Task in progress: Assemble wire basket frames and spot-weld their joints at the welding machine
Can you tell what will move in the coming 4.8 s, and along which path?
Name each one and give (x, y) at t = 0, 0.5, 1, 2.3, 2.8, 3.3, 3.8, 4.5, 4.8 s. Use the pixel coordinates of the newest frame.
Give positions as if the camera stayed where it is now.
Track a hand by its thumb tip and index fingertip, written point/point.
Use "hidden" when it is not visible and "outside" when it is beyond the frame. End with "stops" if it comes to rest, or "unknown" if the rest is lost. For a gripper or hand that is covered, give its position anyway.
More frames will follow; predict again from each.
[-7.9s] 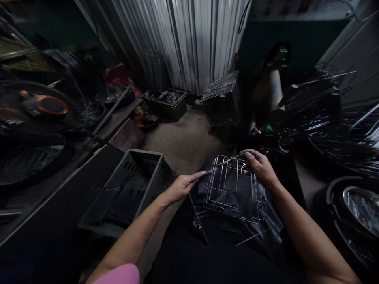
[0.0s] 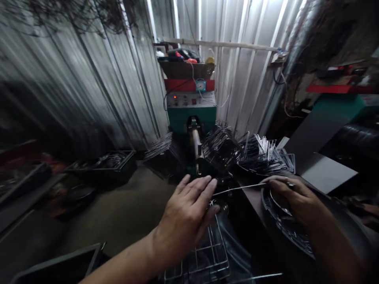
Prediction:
bent rectangular wire frame: (249, 230) (217, 248) (207, 244) (215, 221) (219, 232) (211, 228) (210, 224) (200, 216) (188, 238)
left hand: (209, 206)/(215, 183) (195, 212)/(201, 208) (196, 206)/(201, 203) (182, 216)/(189, 212) (189, 232)/(196, 233) (189, 231)/(196, 232) (185, 227)/(192, 228) (165, 223)/(173, 217) (165, 216)/(161, 197)
right hand: (270, 182)/(264, 183) (217, 190)/(216, 194) (217, 188)/(217, 193) (244, 186)/(241, 191) (225, 196)/(219, 197) (211, 191)/(208, 194) (213, 173)/(208, 173) (226, 179)/(223, 175) (206, 191)/(202, 186)

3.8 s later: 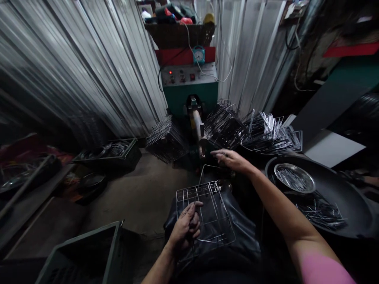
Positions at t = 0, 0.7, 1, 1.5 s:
bent rectangular wire frame: (218, 201) (208, 195) (198, 214) (189, 229)
left hand: (194, 205)/(201, 205) (175, 202)/(181, 196) (174, 196)/(168, 179) (190, 195)/(199, 182)
right hand: (219, 154)/(214, 154) (232, 159)/(230, 156) (213, 171)/(208, 167) (204, 182)/(199, 178)

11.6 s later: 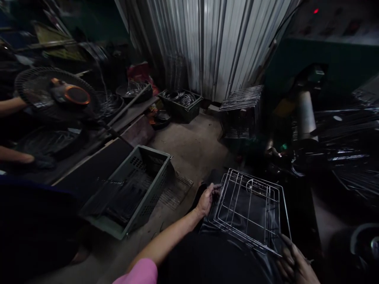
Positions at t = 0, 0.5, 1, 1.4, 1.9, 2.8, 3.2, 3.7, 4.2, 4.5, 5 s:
rectangular wire basket: (249, 209) (246, 210) (247, 209) (247, 209) (246, 207) (247, 211) (254, 223) (246, 200) (237, 194) (237, 196) (237, 189)
bent rectangular wire frame: (252, 213) (247, 213) (248, 211) (247, 210) (246, 209) (246, 213) (254, 223) (246, 200) (237, 194) (237, 196) (237, 189)
left hand: (212, 183)/(222, 187) (222, 190)/(223, 186) (222, 193)/(221, 186) (222, 194)/(223, 186) (220, 196)/(221, 191) (232, 168)/(231, 171) (233, 194)/(231, 178) (242, 223)/(251, 184) (245, 226)/(263, 182) (238, 220)/(262, 191) (242, 207)/(260, 181)

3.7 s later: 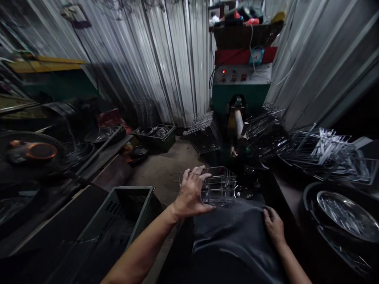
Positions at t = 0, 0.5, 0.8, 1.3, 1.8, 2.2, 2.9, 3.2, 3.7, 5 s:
rectangular wire basket: (210, 187) (207, 189) (208, 190) (206, 184) (214, 168) (218, 169) (219, 166) (219, 166) (223, 163) (222, 162)
bent rectangular wire frame: (210, 187) (207, 189) (208, 190) (206, 184) (214, 168) (218, 169) (219, 166) (219, 166) (223, 163) (222, 162)
left hand: (213, 206)/(209, 174) (219, 211)/(222, 173) (214, 209)/(223, 179) (215, 199)/(221, 173) (219, 178)/(226, 159) (219, 178)/(229, 160) (222, 172)/(230, 155) (222, 171)/(230, 154) (225, 165)/(232, 150) (223, 165)/(226, 145)
right hand: (265, 208)/(264, 206) (243, 205)/(236, 199) (232, 199)/(236, 200) (232, 198)/(227, 194) (232, 177)/(227, 168) (234, 177)/(230, 170) (235, 168)/(231, 165) (235, 167)/(232, 164) (236, 160)/(233, 158) (257, 179)/(255, 176)

